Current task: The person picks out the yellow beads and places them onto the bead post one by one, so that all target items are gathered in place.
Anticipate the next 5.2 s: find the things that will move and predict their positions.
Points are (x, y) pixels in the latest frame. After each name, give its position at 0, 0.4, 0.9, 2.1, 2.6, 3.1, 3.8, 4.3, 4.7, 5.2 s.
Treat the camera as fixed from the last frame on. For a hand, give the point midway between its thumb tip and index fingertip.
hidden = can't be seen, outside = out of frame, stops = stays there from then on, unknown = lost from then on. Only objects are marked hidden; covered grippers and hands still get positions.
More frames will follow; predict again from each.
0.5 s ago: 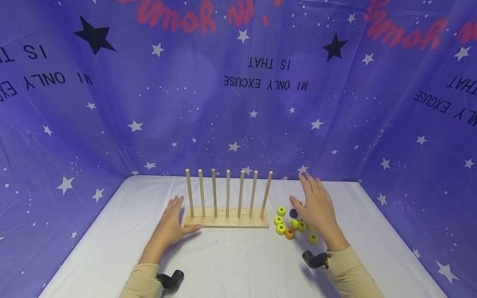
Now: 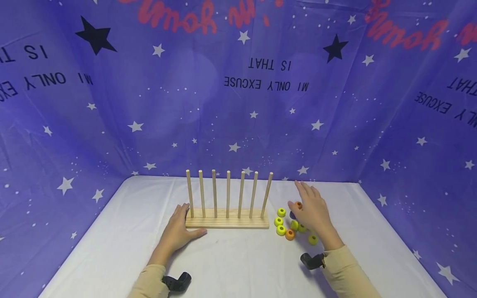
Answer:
yellow wooden bead: (281, 212) (281, 212) (281, 212) (281, 211) (281, 211) (281, 210) (282, 187) (283, 166) (272, 158) (246, 158)
right hand: (293, 193) (285, 199) (280, 207) (279, 212) (279, 212) (279, 211) (280, 190) (281, 167) (270, 160) (244, 160)

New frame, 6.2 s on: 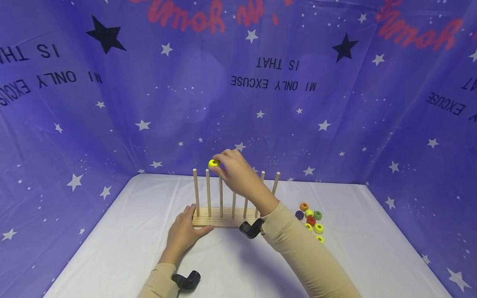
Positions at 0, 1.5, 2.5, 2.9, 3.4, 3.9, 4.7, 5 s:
yellow wooden bead: (213, 165) (195, 170) (195, 171) (195, 172) (199, 214) stops
right hand: (210, 165) (191, 171) (191, 174) (191, 175) (191, 174) (199, 168) (237, 160) (254, 158)

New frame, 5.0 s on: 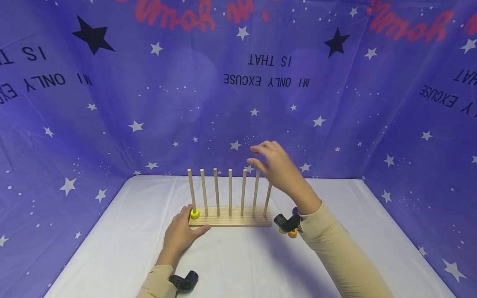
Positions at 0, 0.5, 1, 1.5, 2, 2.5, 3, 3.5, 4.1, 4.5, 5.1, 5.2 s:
right hand: (248, 157) (275, 156) (289, 161) (289, 171) (286, 183) (283, 201) (278, 209) (275, 214) (276, 216) (278, 217) (283, 215) (283, 215)

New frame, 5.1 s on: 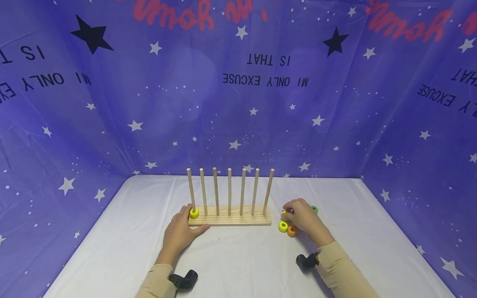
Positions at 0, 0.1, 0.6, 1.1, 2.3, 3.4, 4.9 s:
yellow wooden bead: (285, 213) (285, 212) (286, 215) (284, 212) (285, 201) (285, 166) (233, 157)
right hand: (282, 214) (282, 214) (284, 215) (282, 213) (283, 203) (282, 167) (230, 158)

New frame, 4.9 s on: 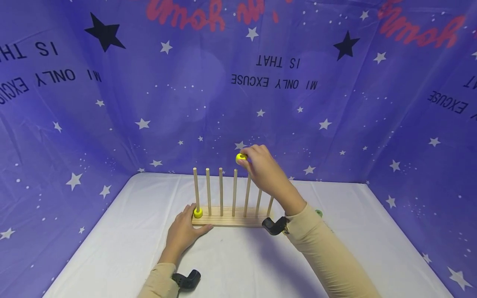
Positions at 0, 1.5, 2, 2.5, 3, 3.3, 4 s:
yellow wooden bead: (241, 158) (193, 166) (194, 168) (194, 169) (195, 169) (194, 170) (198, 209)
right hand: (238, 159) (190, 165) (191, 168) (191, 170) (191, 171) (192, 171) (206, 161)

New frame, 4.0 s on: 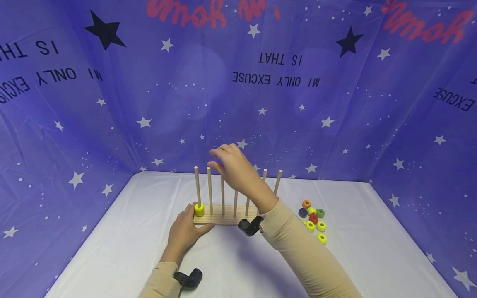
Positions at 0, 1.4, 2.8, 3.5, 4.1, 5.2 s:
right hand: (207, 160) (295, 158) (294, 200) (291, 214) (287, 223) (285, 229)

